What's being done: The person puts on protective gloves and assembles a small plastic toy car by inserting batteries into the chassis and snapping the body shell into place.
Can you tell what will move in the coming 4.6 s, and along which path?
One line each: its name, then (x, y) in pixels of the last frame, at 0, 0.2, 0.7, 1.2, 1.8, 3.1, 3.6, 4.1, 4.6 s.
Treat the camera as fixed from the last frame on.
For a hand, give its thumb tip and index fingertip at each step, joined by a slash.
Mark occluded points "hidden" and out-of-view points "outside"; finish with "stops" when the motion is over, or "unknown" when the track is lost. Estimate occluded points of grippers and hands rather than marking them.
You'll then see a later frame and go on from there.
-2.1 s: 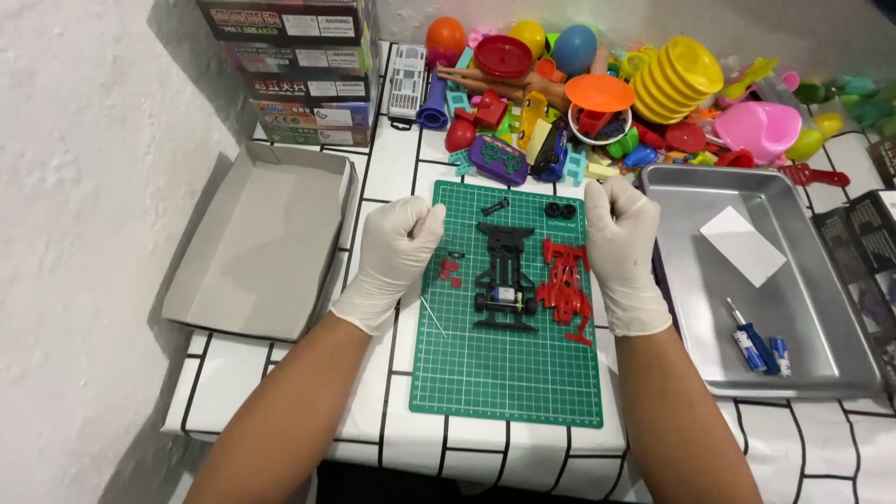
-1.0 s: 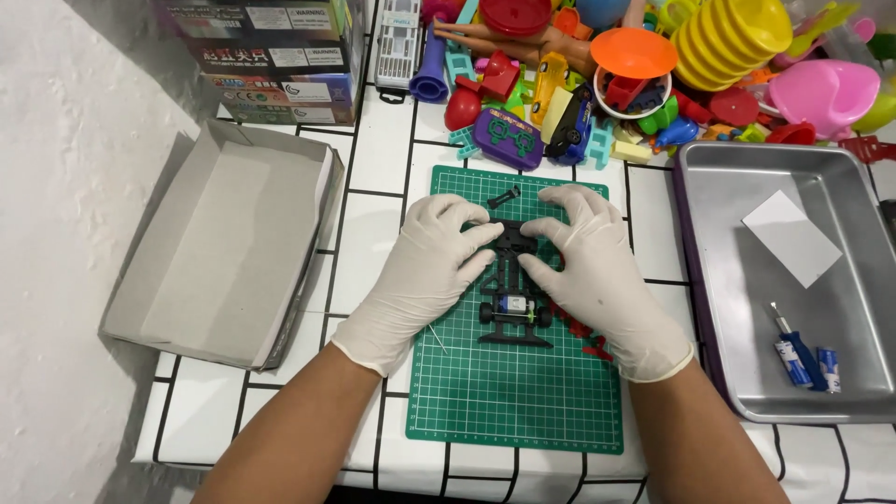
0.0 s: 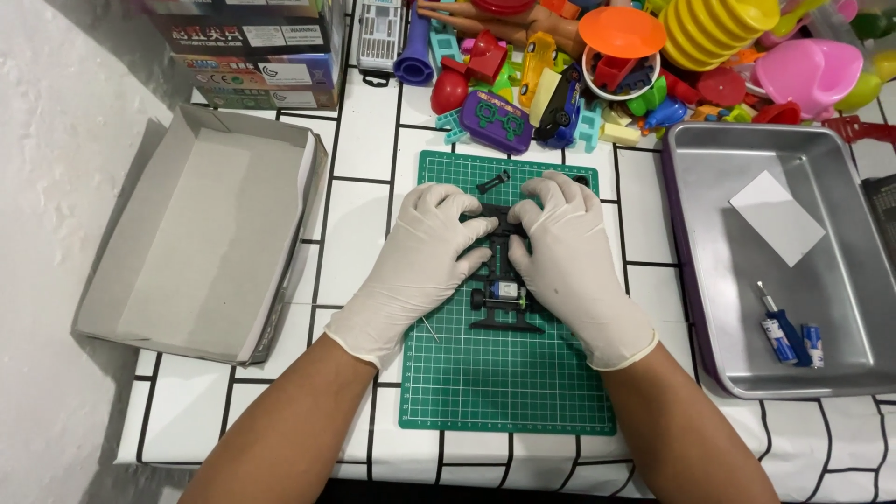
blue and white AA battery: (777, 340) (777, 340) (777, 340) hidden hidden (504, 258) stops
left hand: (492, 253)/(485, 232) (492, 253)/(485, 234) (492, 246)/(491, 226) (493, 247)/(491, 235) (482, 240)/(486, 222) (502, 265)/(499, 230) (499, 262)/(493, 237) (505, 265)/(498, 233) (506, 269)/(495, 237)
right hand: (519, 239)/(519, 226) (518, 241)/(520, 226) (534, 227)/(535, 208) (780, 333)/(785, 324) (771, 345)/(762, 333) (510, 282)/(497, 266) (514, 275)/(511, 225) (508, 278)/(510, 253) (507, 275)/(509, 254)

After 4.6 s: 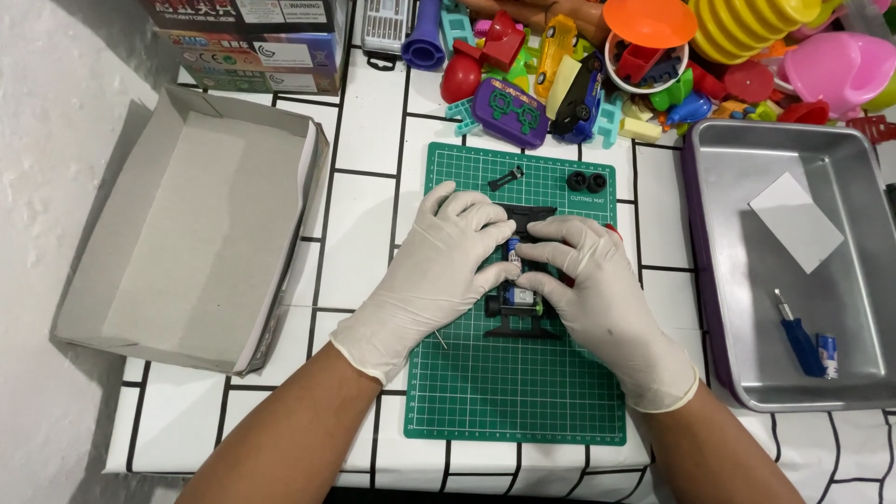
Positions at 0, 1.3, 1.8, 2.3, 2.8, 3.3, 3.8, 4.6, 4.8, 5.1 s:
blue and white AA battery: (827, 354) (827, 354) (827, 354) (770, 326) (693, 289) (589, 233) (551, 246) (532, 257) stops
left hand: (518, 273)/(507, 239) (517, 274)/(511, 232) (530, 278)/(510, 229) (519, 272)/(521, 218) (520, 273)/(518, 235) stops
right hand: (519, 279)/(521, 256) (524, 279)/(521, 261) (537, 264)/(518, 248) (819, 343)/(830, 337) (697, 277)/(698, 252) (589, 244)/(568, 207) (551, 240)/(544, 201) (523, 250)/(536, 239) (528, 259)/(528, 241) (530, 260)/(539, 227)

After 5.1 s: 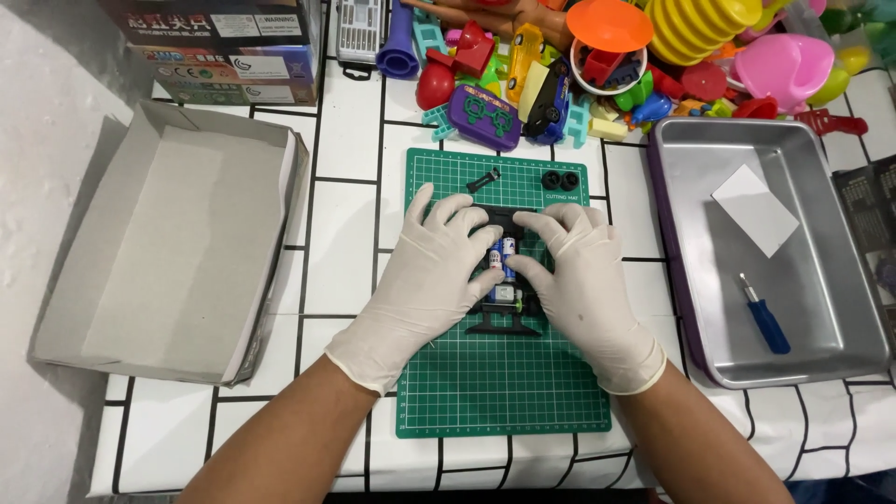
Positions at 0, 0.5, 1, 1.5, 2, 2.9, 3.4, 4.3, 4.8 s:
black toy car chassis: (503, 272) (503, 271) (502, 273) (502, 272) (519, 241) (523, 269) (522, 274) (522, 274) (509, 257)
blue and white AA battery: (496, 259) (496, 259) (496, 259) (497, 257) (512, 236) (516, 265) (517, 270) (516, 266) (504, 248)
blue and white AA battery: (508, 256) (509, 257) (509, 259) (510, 259) (527, 239) (536, 267) (535, 271) (534, 268) (523, 250)
left hand: (503, 273)/(498, 232) (505, 274)/(493, 223) (504, 275)/(496, 218) (499, 262)/(468, 247) (508, 253)/(497, 217) (556, 282)/(539, 253) (550, 284)/(538, 263) (548, 283)/(533, 267) (537, 260)/(523, 239)
right hand: (510, 258)/(518, 225) (504, 262)/(511, 241) (505, 261)/(509, 243) (505, 260)/(508, 242) (531, 234)/(530, 207) (544, 231)/(538, 237) (540, 240)/(539, 245) (536, 238)/(525, 236) (553, 224)/(563, 197)

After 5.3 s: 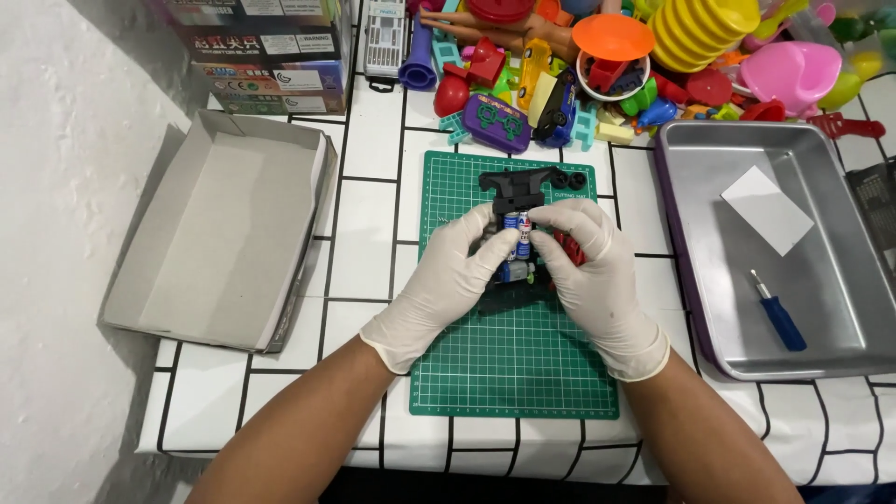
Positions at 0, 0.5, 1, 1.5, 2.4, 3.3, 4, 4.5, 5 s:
black toy car chassis: (515, 239) (514, 241) (513, 236) (516, 242) (497, 242) (510, 325) (504, 315) stops
blue and white AA battery: (510, 234) (507, 246) (505, 232) (513, 237) (756, 286) hidden (753, 318) stops
blue and white AA battery: (524, 235) (520, 235) (563, 221) (545, 254) (746, 295) (721, 301) (771, 323) stops
left hand: (524, 227)/(524, 211) (509, 222)/(521, 212) (505, 216)/(513, 202) (517, 228)/(516, 215) (485, 211)/(489, 199) (492, 299)/(493, 300) (510, 290)/(506, 273) stops
right hand: (530, 231)/(529, 213) (513, 241)/(530, 220) (555, 225)/(569, 198) (507, 252)/(525, 235) (779, 273)/(767, 260) (747, 330)/(754, 296) (537, 269)/(541, 239) (561, 263)/(552, 248) (527, 289)/(534, 245)

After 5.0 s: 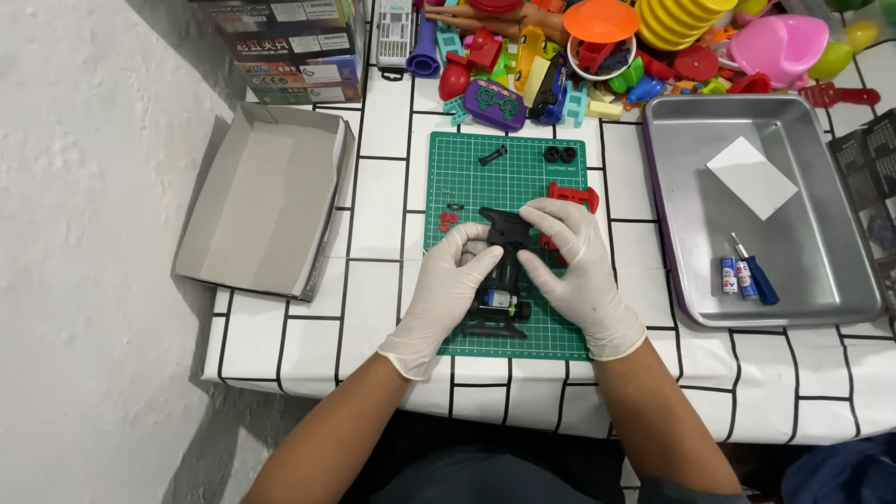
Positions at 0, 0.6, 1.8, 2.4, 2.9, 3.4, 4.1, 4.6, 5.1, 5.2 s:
black toy car chassis: (501, 273) (507, 295) (501, 282) stops
left hand: (502, 250)/(497, 233) (510, 282)/(497, 258) (494, 275)/(487, 255) (482, 267)/(482, 241) (425, 189)/(412, 222) (429, 206)/(417, 239) (434, 211)/(434, 161) (435, 216)/(429, 167) (442, 198)/(441, 202) (444, 198)/(440, 204)
right hand: (516, 248)/(520, 210) (524, 273)/(514, 235) (505, 324)/(504, 298) (505, 318)/(502, 293) (636, 199)/(641, 231) (611, 214)/(616, 249) (639, 196)/(616, 206) (628, 195)/(613, 206) (621, 199)/(615, 201) (612, 198)/(609, 209)

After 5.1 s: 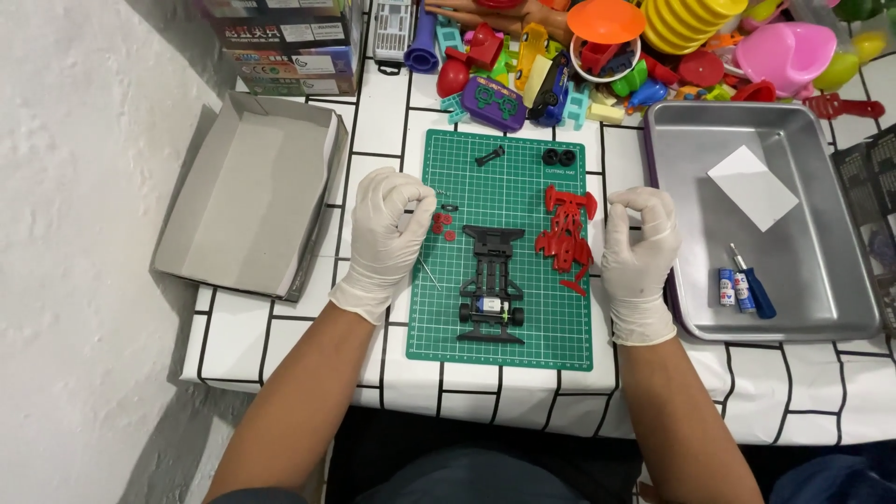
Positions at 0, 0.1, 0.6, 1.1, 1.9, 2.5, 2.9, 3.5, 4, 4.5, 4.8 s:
thin metal axle: (427, 270) (427, 270) (427, 270) (427, 270) hidden hidden hidden hidden hidden (507, 196) (507, 197)
black toy wheel: (550, 157) (550, 157) (550, 157) (550, 157) (550, 157) (550, 157) (550, 157) (553, 157) (533, 144) (487, 182) (490, 181)
left hand: (434, 196)/(433, 201) (437, 196)/(432, 203) (435, 192)/(430, 201) (433, 193)/(428, 200) (432, 277)/(428, 270) (426, 270)/(417, 269) (520, 175)/(521, 177) (555, 165)/(554, 144) (541, 155)/(540, 129) (481, 183)/(488, 166) (489, 186)/(489, 177)
right hand: (618, 204)/(612, 205) (610, 203)/(607, 214) (601, 204)/(597, 206) (592, 208)/(593, 212) (587, 213)/(586, 211) (586, 218)/(582, 214) (533, 208)/(527, 189) (586, 158)/(586, 141) (588, 165)/(583, 150) (517, 199)/(514, 195) (516, 198)/(514, 198)

